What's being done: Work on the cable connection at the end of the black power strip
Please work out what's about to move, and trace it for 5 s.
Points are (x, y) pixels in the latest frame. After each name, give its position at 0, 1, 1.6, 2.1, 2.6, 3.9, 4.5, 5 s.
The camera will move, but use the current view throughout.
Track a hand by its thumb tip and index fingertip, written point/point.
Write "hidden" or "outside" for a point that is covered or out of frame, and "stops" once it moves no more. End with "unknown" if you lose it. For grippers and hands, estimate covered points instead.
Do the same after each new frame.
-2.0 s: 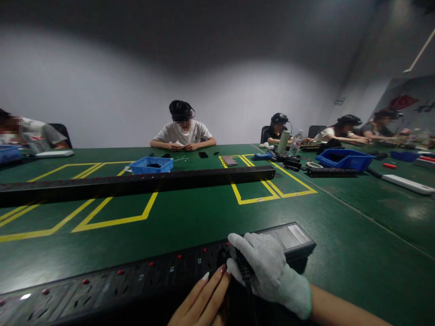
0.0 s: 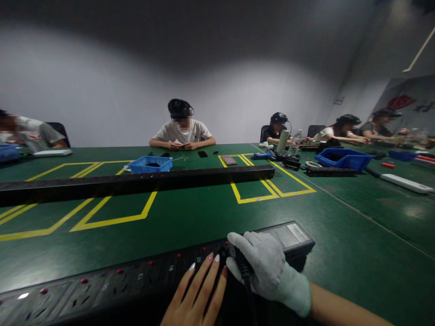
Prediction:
left hand: (219, 299)/(227, 274) (218, 298)/(227, 273) (220, 300)/(227, 273) (218, 300)/(227, 273) (218, 304)/(227, 273) (222, 287)/(229, 265) (221, 287)/(228, 266) (225, 298)/(229, 267)

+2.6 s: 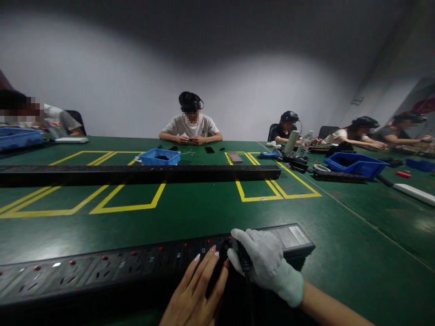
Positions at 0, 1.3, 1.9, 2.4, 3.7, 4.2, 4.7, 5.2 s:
left hand: (219, 291)/(229, 265) (223, 277)/(230, 258) (222, 277)/(230, 259) (225, 287)/(231, 260) (224, 287)/(231, 259) (225, 290)/(231, 260) stops

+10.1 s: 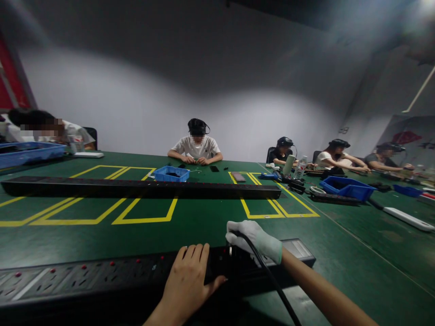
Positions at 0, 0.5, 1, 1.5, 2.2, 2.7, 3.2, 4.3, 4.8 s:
black power plug with cable: (235, 238) (232, 260) (234, 268) (255, 261) stops
long black power strip with red lights: (177, 272) (179, 273) (177, 271) (196, 267) (200, 264) stops
left hand: (221, 271)/(208, 244) (222, 273)/(207, 246) (224, 274)/(208, 247) (245, 269)/(227, 245) (233, 269)/(226, 241) stops
right hand: (229, 235)/(233, 239) (228, 251)/(228, 250) (231, 255)/(231, 254) (250, 252)/(251, 249) (249, 256)/(246, 240) stops

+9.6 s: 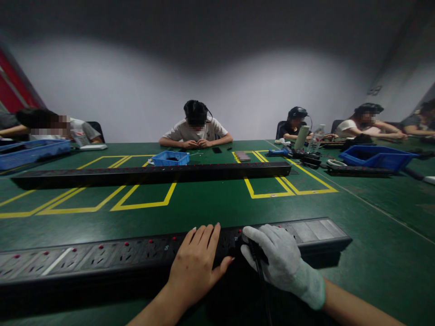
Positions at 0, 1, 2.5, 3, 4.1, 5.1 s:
black power plug with cable: (255, 252) (255, 251) (253, 254) (252, 261) (226, 234) (228, 245)
long black power strip with red lights: (190, 252) (190, 252) (190, 252) (184, 249) stops
left hand: (228, 254)/(221, 224) (228, 255)/(220, 225) (228, 253)/(220, 225) (228, 253)/(220, 226) (225, 253)/(219, 228) (213, 257)/(218, 218)
right hand: (247, 244)/(245, 231) (248, 245)/(245, 231) (247, 241)/(244, 229) (243, 243)/(239, 230) (218, 226)/(223, 223) (222, 253)/(225, 229)

